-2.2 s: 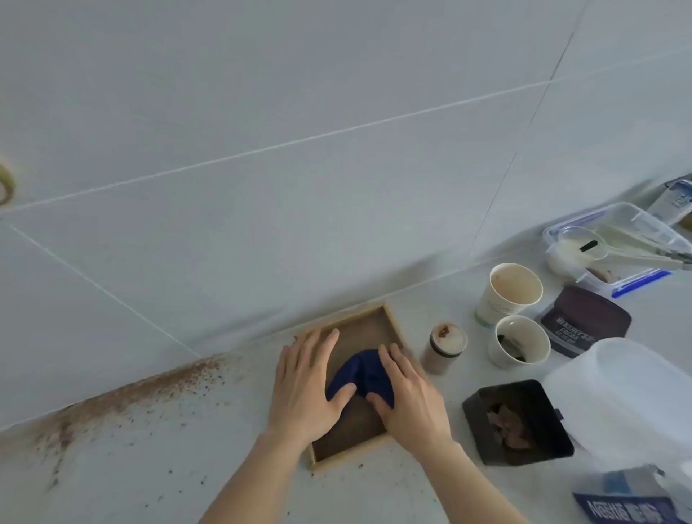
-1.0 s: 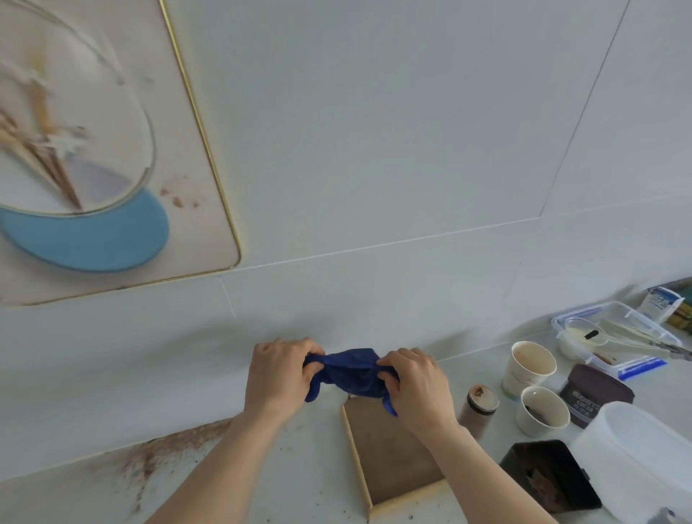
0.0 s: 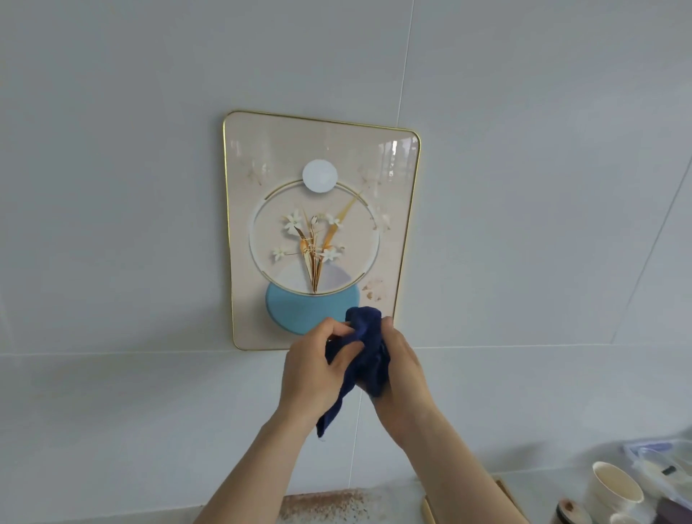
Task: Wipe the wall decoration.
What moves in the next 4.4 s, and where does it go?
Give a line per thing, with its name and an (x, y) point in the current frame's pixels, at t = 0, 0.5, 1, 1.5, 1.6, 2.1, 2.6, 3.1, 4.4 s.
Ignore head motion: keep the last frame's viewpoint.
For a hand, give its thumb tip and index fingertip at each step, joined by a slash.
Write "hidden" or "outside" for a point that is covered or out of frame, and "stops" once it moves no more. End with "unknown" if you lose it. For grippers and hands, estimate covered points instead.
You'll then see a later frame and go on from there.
dark blue rag: (361, 348) (387, 288) (367, 295) (379, 277) (378, 288) (381, 336) (369, 236) (384, 233) (361, 199)
left hand: (356, 340)/(357, 334) (346, 284)/(342, 250) (338, 265)/(336, 230) (337, 265)/(335, 230) (337, 265)/(336, 229) (344, 267)/(337, 228) (346, 250)/(324, 201) (350, 251)/(326, 200) (340, 248)/(321, 174)
right hand: (375, 323)/(358, 329) (386, 298)/(390, 271) (373, 316)/(358, 295) (388, 292)/(380, 277) (388, 300)/(379, 286) (386, 322)/(375, 309) (378, 240)/(372, 221) (397, 239)/(387, 220) (367, 192)/(359, 178)

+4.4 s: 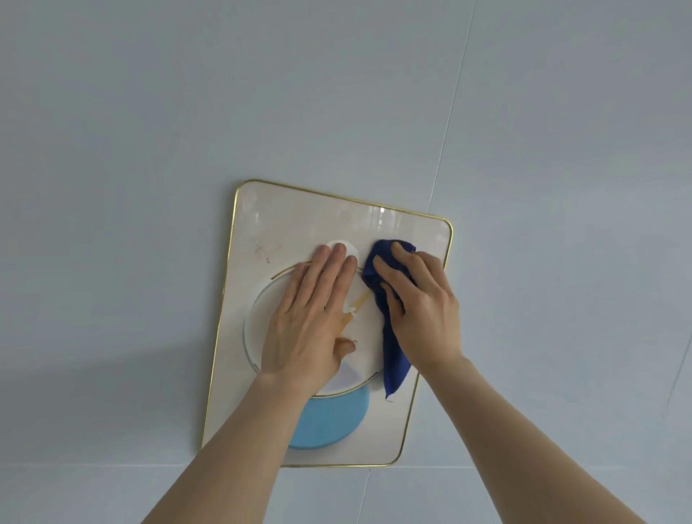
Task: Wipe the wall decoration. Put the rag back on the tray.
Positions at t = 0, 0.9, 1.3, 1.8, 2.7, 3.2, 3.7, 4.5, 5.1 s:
dark blue rag: (385, 286) (383, 316) (372, 386) (297, 288) (286, 290) (313, 276) (321, 368) outside outside
left hand: (352, 340)/(342, 254) (351, 340)/(343, 253) (357, 339)/(346, 249) (283, 326)/(228, 225) (279, 326)/(226, 227) (280, 326)/(226, 226) (278, 322)/(228, 228) outside outside
right hand: (393, 279)/(384, 263) (400, 322)/(384, 299) (388, 375)/(371, 351) (313, 277)/(297, 254) (291, 257)/(273, 244) (334, 252)/(317, 232) (336, 350)/(320, 336) outside/(429, 512) outside

